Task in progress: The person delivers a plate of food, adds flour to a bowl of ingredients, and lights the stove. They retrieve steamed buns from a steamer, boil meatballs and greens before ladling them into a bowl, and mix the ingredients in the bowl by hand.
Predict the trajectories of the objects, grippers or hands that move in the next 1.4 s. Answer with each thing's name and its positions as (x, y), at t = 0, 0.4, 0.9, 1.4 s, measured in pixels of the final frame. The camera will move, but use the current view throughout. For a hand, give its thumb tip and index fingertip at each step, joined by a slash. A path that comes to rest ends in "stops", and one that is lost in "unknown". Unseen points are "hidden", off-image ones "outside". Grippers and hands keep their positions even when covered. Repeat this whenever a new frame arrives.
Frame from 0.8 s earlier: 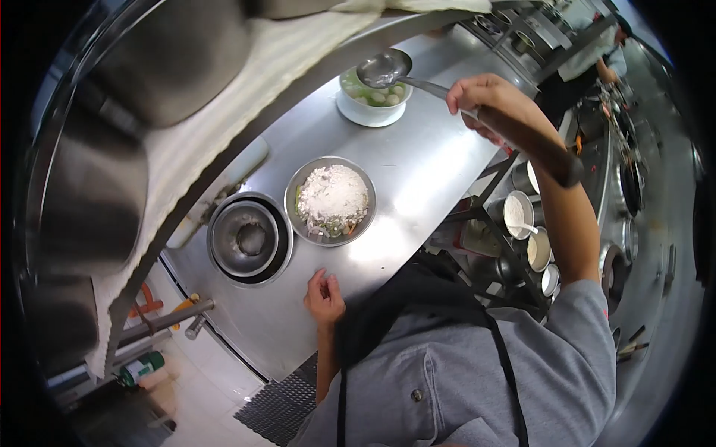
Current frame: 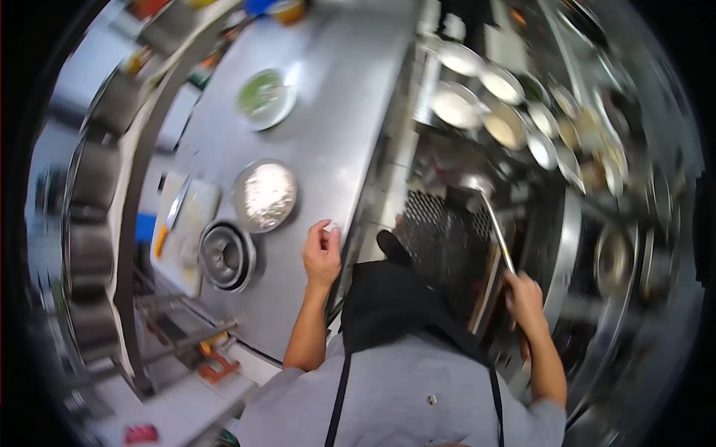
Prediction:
steel ladle with wooden handle: (497, 232) (491, 308) (511, 356) (532, 429)
steel bowl of flour-topped ingredients: (265, 196) (265, 196) (293, 183) (364, 211)
left hand: (333, 230)/(328, 224) (346, 240)/(349, 240) (322, 223)/(319, 215) (372, 266)/(371, 260)
right hand: (510, 286)/(507, 272) (483, 335)/(492, 322) (473, 401)/(474, 399) (522, 424)/(516, 428)

